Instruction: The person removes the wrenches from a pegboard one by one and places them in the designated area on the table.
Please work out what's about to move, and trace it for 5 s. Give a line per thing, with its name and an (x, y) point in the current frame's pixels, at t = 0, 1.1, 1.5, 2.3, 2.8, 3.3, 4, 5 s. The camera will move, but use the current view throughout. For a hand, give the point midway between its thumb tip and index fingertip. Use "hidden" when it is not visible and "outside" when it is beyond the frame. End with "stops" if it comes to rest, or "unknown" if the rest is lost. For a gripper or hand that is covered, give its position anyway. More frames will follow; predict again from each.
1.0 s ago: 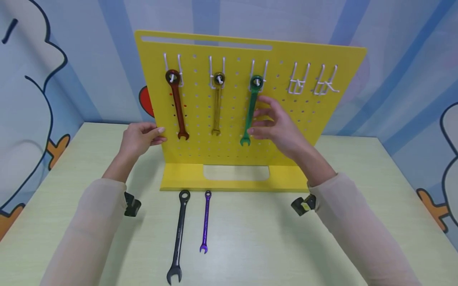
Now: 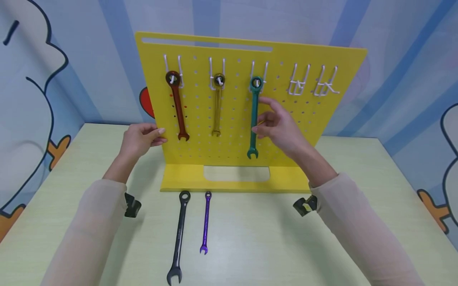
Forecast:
green combination wrench: (255, 118) (257, 118) (258, 120) (258, 121) (258, 123) (254, 130) (248, 148) (237, 194)
right hand: (252, 116) (255, 115) (256, 116) (256, 118) (256, 119) (252, 126) (246, 143) (235, 182)

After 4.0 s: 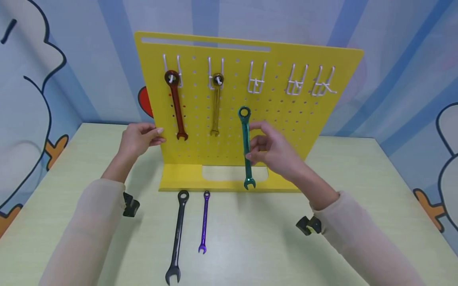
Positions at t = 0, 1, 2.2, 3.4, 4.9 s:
green combination wrench: (247, 148) (235, 194) (225, 225) (223, 229) (222, 230)
right hand: (245, 142) (234, 182) (224, 210) stops

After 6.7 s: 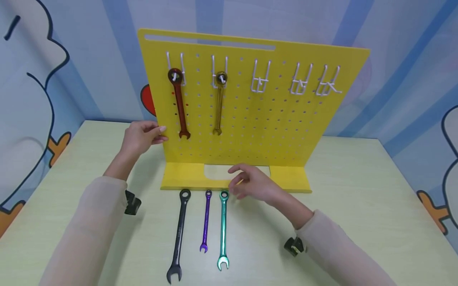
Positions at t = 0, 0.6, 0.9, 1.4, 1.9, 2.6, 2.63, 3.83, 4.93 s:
gold combination wrench: (220, 103) (220, 103) (220, 103) (220, 103) (220, 103) (220, 103) (220, 103) (218, 108) (222, 115)
right hand: (229, 178) (226, 167) (227, 159) (227, 145) (227, 130) (226, 119) (226, 119) (223, 114) (223, 112)

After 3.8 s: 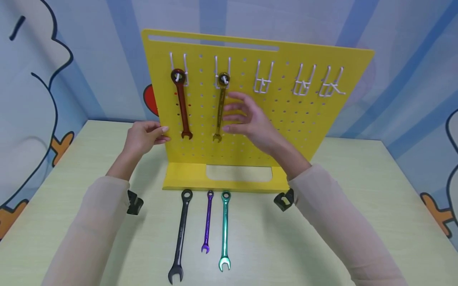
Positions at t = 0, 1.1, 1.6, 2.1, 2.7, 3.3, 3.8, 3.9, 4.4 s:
gold combination wrench: (220, 108) (224, 115) (225, 118) (226, 119) (228, 119) (229, 120) (230, 122) (230, 123) (232, 129)
right hand: (226, 115) (225, 112) (226, 113) (227, 114) (228, 113) (229, 114) (230, 117) (231, 118) (232, 124)

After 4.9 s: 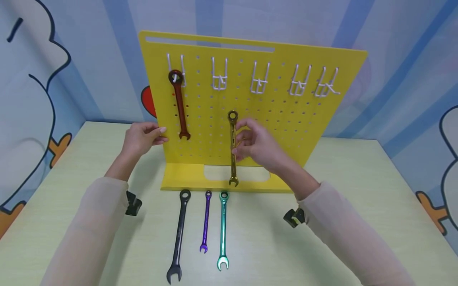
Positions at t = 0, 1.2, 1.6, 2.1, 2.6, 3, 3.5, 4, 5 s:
gold combination wrench: hidden (242, 200) (242, 208) (243, 216) (242, 221) (243, 225) stops

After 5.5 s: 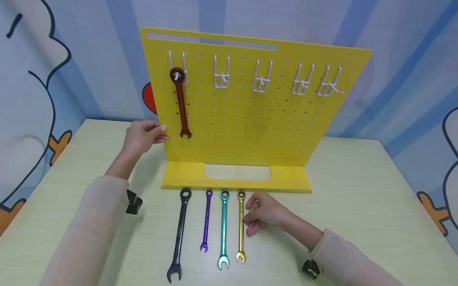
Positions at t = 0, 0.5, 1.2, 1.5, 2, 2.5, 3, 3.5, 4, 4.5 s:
right hand: (242, 209) (242, 208) (243, 205) (243, 198) (239, 187) (236, 169) (228, 162) (220, 158) (214, 154) (208, 146)

